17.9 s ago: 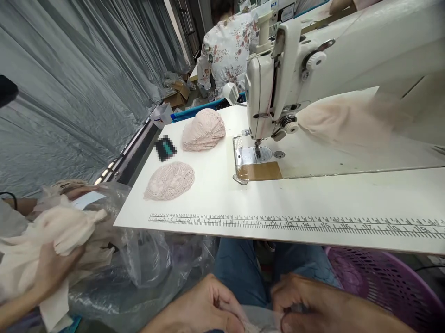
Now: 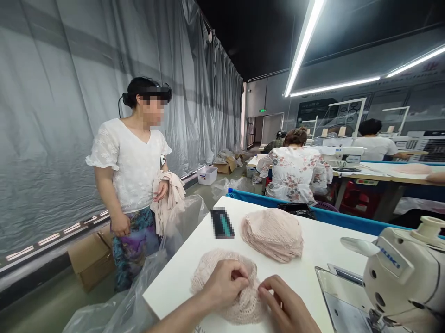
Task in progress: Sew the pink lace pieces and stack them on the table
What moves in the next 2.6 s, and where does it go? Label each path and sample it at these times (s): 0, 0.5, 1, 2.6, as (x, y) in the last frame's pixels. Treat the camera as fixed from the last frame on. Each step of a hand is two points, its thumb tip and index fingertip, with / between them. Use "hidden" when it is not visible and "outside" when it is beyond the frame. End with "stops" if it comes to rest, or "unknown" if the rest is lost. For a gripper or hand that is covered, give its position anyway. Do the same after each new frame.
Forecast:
pink lace piece: (240, 289) (237, 285) (228, 290) outside
pink lace piece: hidden (247, 287) (238, 291) outside
left hand: (246, 283)/(248, 285) (247, 265)/(238, 269) (250, 272)/(239, 277) outside
right hand: (261, 286)/(262, 300) (248, 270)/(254, 291) (243, 273)/(251, 291) outside

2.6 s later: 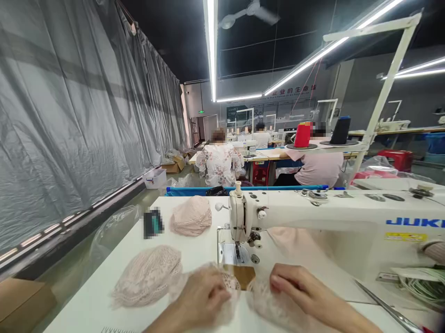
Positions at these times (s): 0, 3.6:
pink lace piece: (205, 291) (203, 270)
left hand: (221, 284)/(222, 295) (307, 274)/(307, 256)
right hand: (277, 275)/(281, 294) (298, 238)/(297, 240)

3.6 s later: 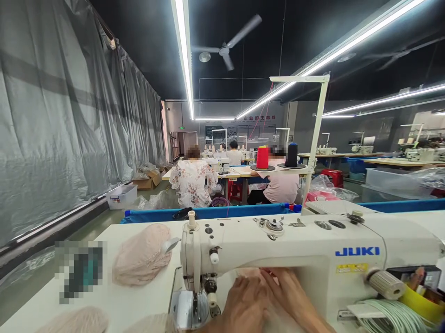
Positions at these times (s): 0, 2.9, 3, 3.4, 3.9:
sheer pink mesh piece: (256, 282) (145, 332) stops
sheer pink mesh piece: hidden (270, 298) (269, 297) outside hidden
right hand: (259, 271)/(259, 272) (278, 309)/(278, 322) (280, 308)/(280, 320) unknown

